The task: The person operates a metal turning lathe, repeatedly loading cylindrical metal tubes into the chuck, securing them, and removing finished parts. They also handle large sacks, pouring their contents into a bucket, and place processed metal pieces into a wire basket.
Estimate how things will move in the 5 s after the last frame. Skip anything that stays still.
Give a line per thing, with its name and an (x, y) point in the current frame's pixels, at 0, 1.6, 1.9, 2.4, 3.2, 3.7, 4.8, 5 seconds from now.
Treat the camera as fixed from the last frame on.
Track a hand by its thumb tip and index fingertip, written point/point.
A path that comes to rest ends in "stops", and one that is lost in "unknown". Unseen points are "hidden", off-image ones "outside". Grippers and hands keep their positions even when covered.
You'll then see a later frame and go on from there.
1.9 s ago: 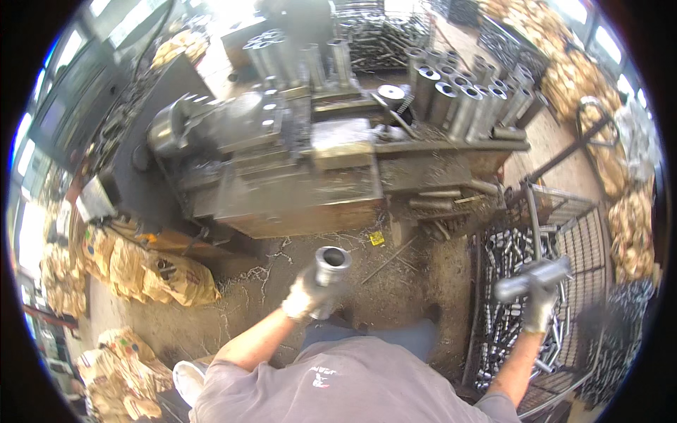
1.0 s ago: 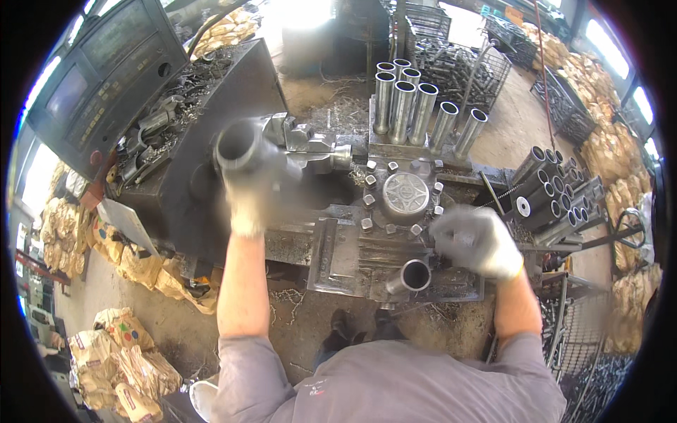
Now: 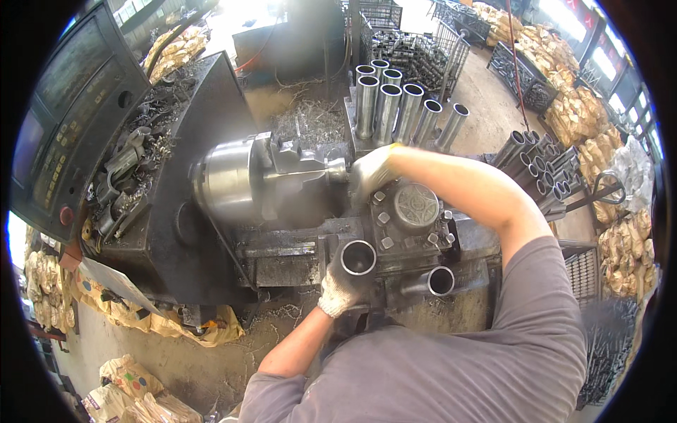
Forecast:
steel tube: (357, 266) (355, 265) (355, 265) (355, 265) (355, 265) (355, 265) (318, 288) (316, 232)
steel tube: (330, 170) (356, 162) (362, 180) (337, 304) (495, 213) (485, 232) stops
split metal clamping sleeve: hidden (366, 160) (380, 184) (338, 304) (322, 300) (309, 303) (321, 305) (326, 230)
left hand: (372, 264)/(362, 247) (256, 171)/(258, 148) (296, 211)/(269, 168) (329, 284)/(329, 278) (287, 282)/(312, 281) (274, 283)/(296, 280) (285, 261)/(277, 257) (287, 261)/(276, 254)
right hand: (370, 193)/(366, 188) (385, 171)/(390, 154) (391, 212)/(407, 167) (342, 330)/(349, 313) (476, 213)/(486, 201) (353, 306)/(359, 264) (317, 333)/(322, 287) (344, 247)/(326, 190)

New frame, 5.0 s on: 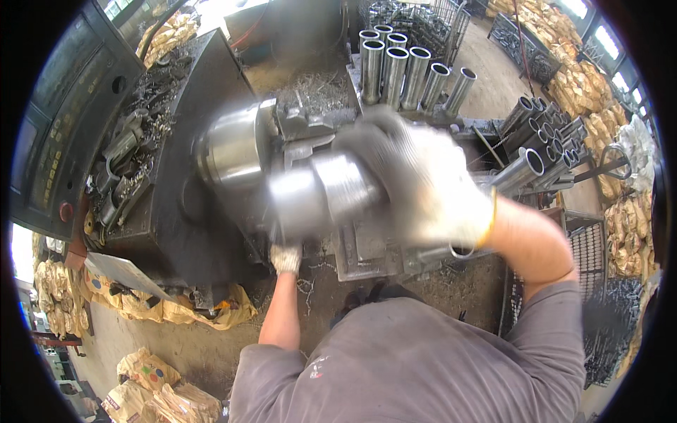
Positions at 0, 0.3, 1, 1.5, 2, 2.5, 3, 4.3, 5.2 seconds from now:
steel tube: (336, 190) (362, 127) (349, 136) (330, 124) (344, 140) (344, 140) (344, 140) hidden hidden
steel tube: (515, 173) (515, 173) (515, 173) (515, 173) (515, 173) (506, 171) (556, 241) outside outside
split metal clamping sleeve: (347, 188) (367, 124) (354, 136) hidden hidden hidden hidden hidden hidden
left hand: (298, 232)/(286, 226) (315, 186)/(321, 184) (213, 310)/(228, 314) (208, 305)/(219, 312) (113, 186)/(90, 171) (194, 250)/(172, 232) (383, 368)/(348, 351) outside outside
right hand: (366, 207)/(346, 145) (394, 127)/(381, 109) (385, 149)/(386, 145) (348, 146)/(344, 120) (542, 207)/(547, 183) (486, 202)/(513, 174) (504, 241)/(505, 220) outside outside

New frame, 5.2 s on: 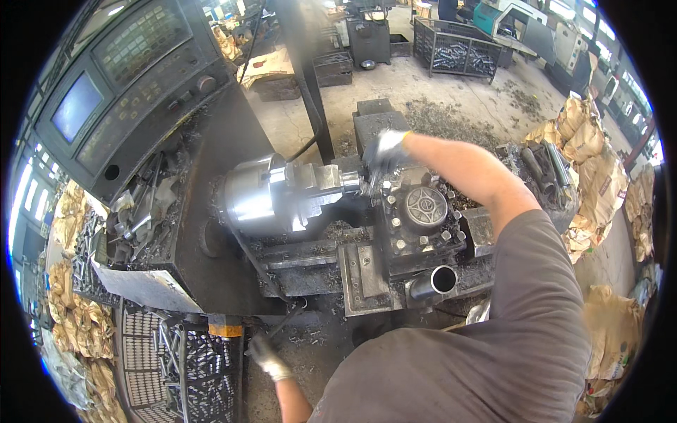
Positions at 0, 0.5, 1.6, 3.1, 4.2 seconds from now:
steel tube: (432, 283) (432, 283) (432, 283) (433, 279) (328, 168)
steel tube: (345, 181) (345, 181) (429, 94) hidden hidden
split metal clamping sleeve: hidden hidden (438, 111) (368, 322) (340, 166)
left hand: (255, 335)/(257, 331) (280, 193)/(262, 163) (275, 196)/(254, 168) (354, 295)/(381, 304) (284, 288)/(289, 276)
right hand: (383, 165)/(381, 161) (398, 175)/(386, 169) (430, 131)/(443, 93) (430, 296)/(435, 270) (363, 183)/(349, 148)

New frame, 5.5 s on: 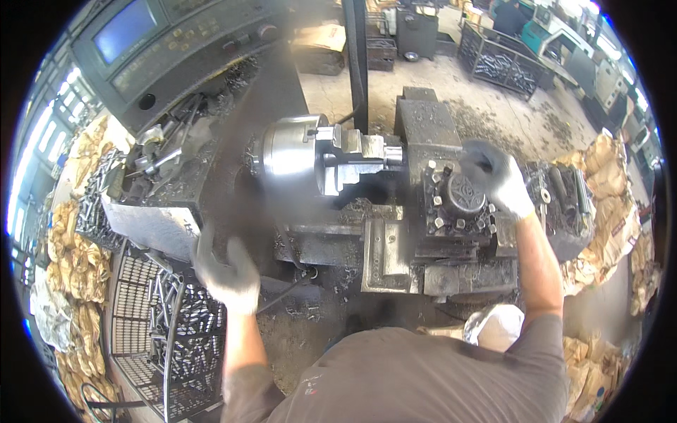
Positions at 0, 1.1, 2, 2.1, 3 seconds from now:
left hand: (226, 241)/(205, 226) outside outside outside (436, 422)/(436, 417)
right hand: (468, 166)/(467, 144) outside unknown

